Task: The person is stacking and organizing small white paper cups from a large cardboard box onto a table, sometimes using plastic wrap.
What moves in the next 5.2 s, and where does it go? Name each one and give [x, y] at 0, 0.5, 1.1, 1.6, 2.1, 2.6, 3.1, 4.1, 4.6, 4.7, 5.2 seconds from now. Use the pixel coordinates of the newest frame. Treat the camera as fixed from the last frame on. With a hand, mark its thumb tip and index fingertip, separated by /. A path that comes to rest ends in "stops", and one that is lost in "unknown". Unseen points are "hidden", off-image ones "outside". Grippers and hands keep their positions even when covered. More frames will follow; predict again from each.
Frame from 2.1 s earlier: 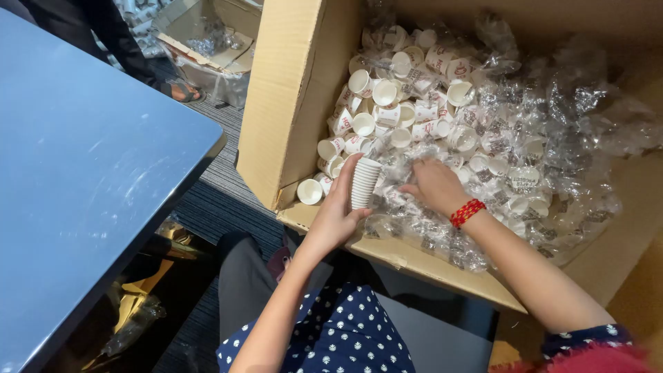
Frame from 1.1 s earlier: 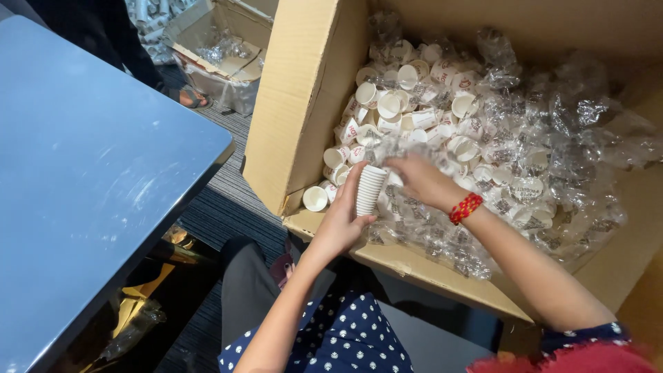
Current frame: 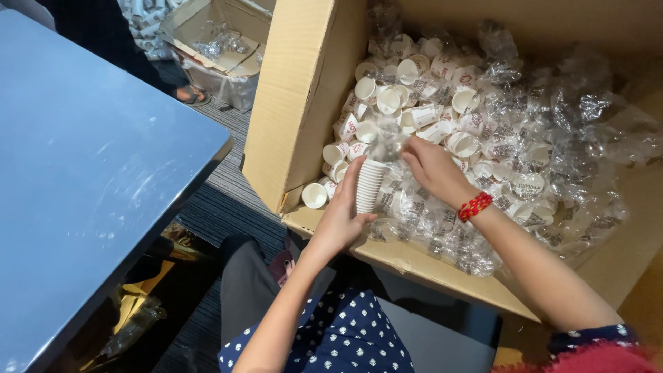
white paper cup: hidden hidden [428, 158] [421, 159] [407, 156] [404, 145] [402, 150] [387, 173] [409, 140] [393, 148] [373, 165]
right hand: [404, 156]/[401, 156] [439, 171]/[434, 159] [421, 154]/[431, 150] [424, 155]/[424, 146] [413, 158]/[411, 142] [406, 165]/[399, 141] [403, 164]/[399, 141] [382, 185]/[375, 164] [403, 138]/[401, 114] [395, 150]/[388, 128] [384, 162]/[379, 168]

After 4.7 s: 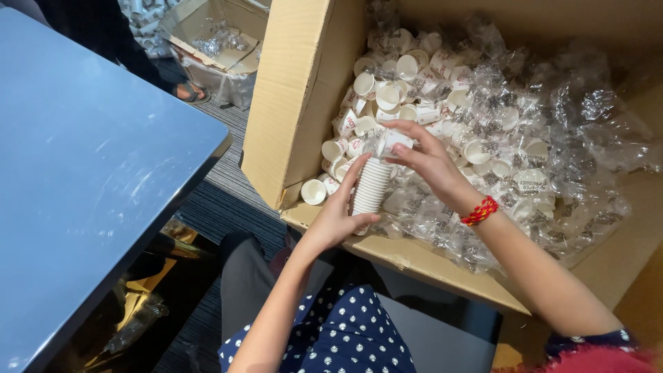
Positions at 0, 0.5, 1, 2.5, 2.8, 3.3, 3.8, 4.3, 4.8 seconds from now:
stack of white paper cups: [371, 193] [370, 190] [371, 191] outside outside outside outside stops
white paper cup: [395, 145] [374, 161] hidden hidden hidden hidden hidden hidden hidden
white paper cup with red print: hidden hidden hidden hidden hidden hidden [345, 229] [345, 229] [364, 203]
left hand: [377, 223]/[369, 154] [379, 224]/[360, 146] [376, 223]/[367, 151] outside outside outside outside outside outside
right hand: [397, 147]/[390, 125] [386, 159]/[380, 164] [404, 154]/[400, 152] outside outside outside [447, 193]/[434, 163] [395, 212]/[388, 184] [397, 192]/[388, 165]

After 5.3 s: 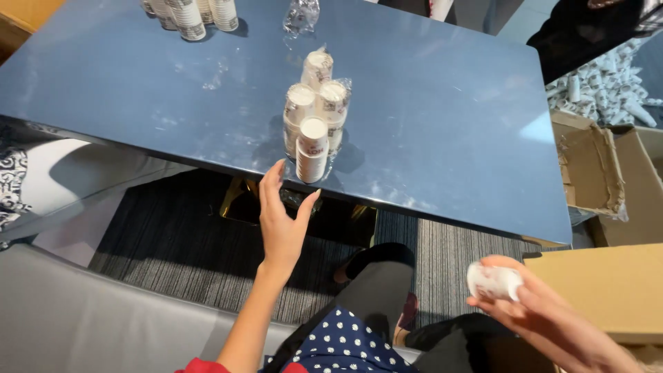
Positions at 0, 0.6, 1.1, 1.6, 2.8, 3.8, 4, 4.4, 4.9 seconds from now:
white paper cup with red print: [494, 282] [306, 122] [324, 137] stops
clear plastic sleeve: hidden hidden hidden outside [365, 313] [318, 247] [316, 258] [342, 237] [317, 230]
left hand: [315, 194]/[281, 164] [321, 177]/[303, 152] [328, 220]/[310, 200] [403, 298]/[409, 286] [334, 220]/[355, 221] [325, 213]/[320, 206] [316, 202]/[319, 197] [306, 139]/[308, 139] [304, 142]/[310, 134]
right hand: [511, 284]/[489, 267] [304, 143]/[307, 104] [429, 277]/[446, 252] outside [389, 346]/[393, 334] [339, 207]/[335, 202] [341, 200]/[342, 195] [339, 134]/[340, 129] [335, 129]/[328, 128]

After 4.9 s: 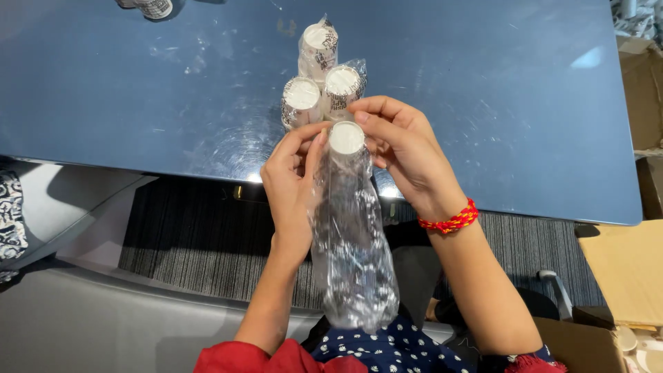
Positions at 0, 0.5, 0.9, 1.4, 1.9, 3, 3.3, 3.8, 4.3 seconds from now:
stack of white paper cups: [345, 155] [345, 155] [345, 155] [338, 153] [340, 157] [346, 173] [343, 169] [348, 180] [340, 172]
clear plastic sleeve: [352, 240] [363, 137] [361, 146] [350, 136] [342, 153] [353, 165] [348, 161] [349, 174] [339, 170]
left hand: [324, 138]/[330, 125] [318, 160]/[318, 142] [322, 170]/[323, 154] [357, 171]/[320, 146] [358, 193]/[316, 144] [369, 189]/[342, 146] [362, 187]/[341, 157] [372, 195]/[346, 152] [342, 193]/[330, 163]
right hand: [360, 116]/[350, 113] [363, 153]/[361, 133] [364, 171]/[362, 135] [371, 158]/[372, 133] [324, 180]/[343, 146] [335, 201]/[356, 166] [339, 194]/[362, 145] [333, 206]/[359, 170] [322, 191]/[347, 150]

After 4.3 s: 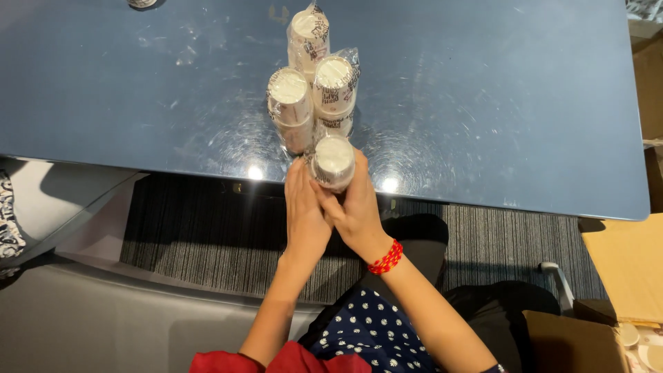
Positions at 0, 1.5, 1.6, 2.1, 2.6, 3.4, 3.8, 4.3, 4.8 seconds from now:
stack of white paper cups: [333, 167] [416, 270] [425, 277] [404, 272] [431, 294] [434, 279] [428, 275] [427, 276] [437, 278]
clear plastic sleeve: [333, 165] [422, 268] [429, 275] [419, 271] [440, 288] [452, 276] [447, 270] [444, 272] [458, 271]
left hand: [337, 188]/[323, 157] [424, 312]/[399, 234] [423, 313]/[397, 233] [401, 281]/[407, 245] [441, 342]/[442, 246] [442, 296]/[438, 244] [432, 291]/[427, 241] [430, 292]/[426, 239] [442, 295]/[415, 220]
right hand: [314, 187]/[340, 143] [424, 292]/[422, 284] [440, 296]/[439, 290] [427, 307]/[439, 304] [456, 304]/[460, 306] [448, 298]/[462, 295] [444, 290]/[449, 282] [444, 282]/[451, 279] [487, 297]/[499, 282]

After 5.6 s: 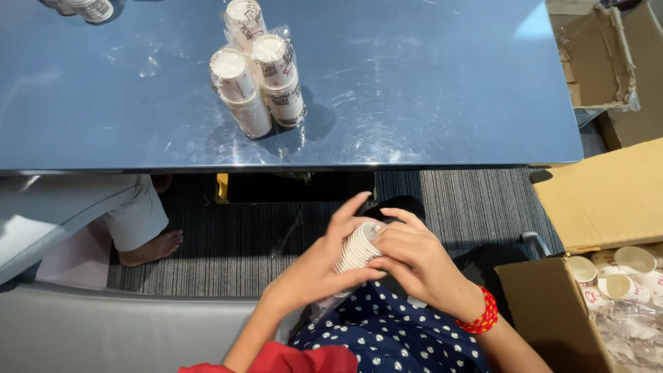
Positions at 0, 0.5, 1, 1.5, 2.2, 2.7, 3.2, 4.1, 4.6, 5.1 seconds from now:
stack of white paper cups: [354, 255] [308, 235] [259, 137] [272, 111] [288, 132] [288, 132] [288, 132] hidden hidden hidden
clear plastic sleeve: [354, 255] [311, 236] [258, 136] [273, 110] [289, 132] [289, 132] [289, 132] hidden hidden hidden
large cardboard box: [595, 271] [595, 271] [595, 271] [595, 271] [595, 271] [595, 271] [595, 271] outside outside outside
left hand: [368, 266]/[360, 193] [351, 229]/[329, 195] [304, 172]/[269, 145] [290, 18]/outside [299, 55]/[263, 3] [317, 29]/outside [506, 285]/[521, 271] [581, 257]/[580, 208] [542, 227]/[564, 187] [555, 247]/[564, 196]
right hand: [374, 263]/[379, 254] [342, 213]/[332, 200] [290, 178]/[293, 147] [280, 155]/[295, 129] [277, 162]/[297, 127] [393, 275]/[397, 245] [572, 362]/[578, 348] [643, 229]/outside [570, 284]/[580, 274] [608, 287]/[630, 285]

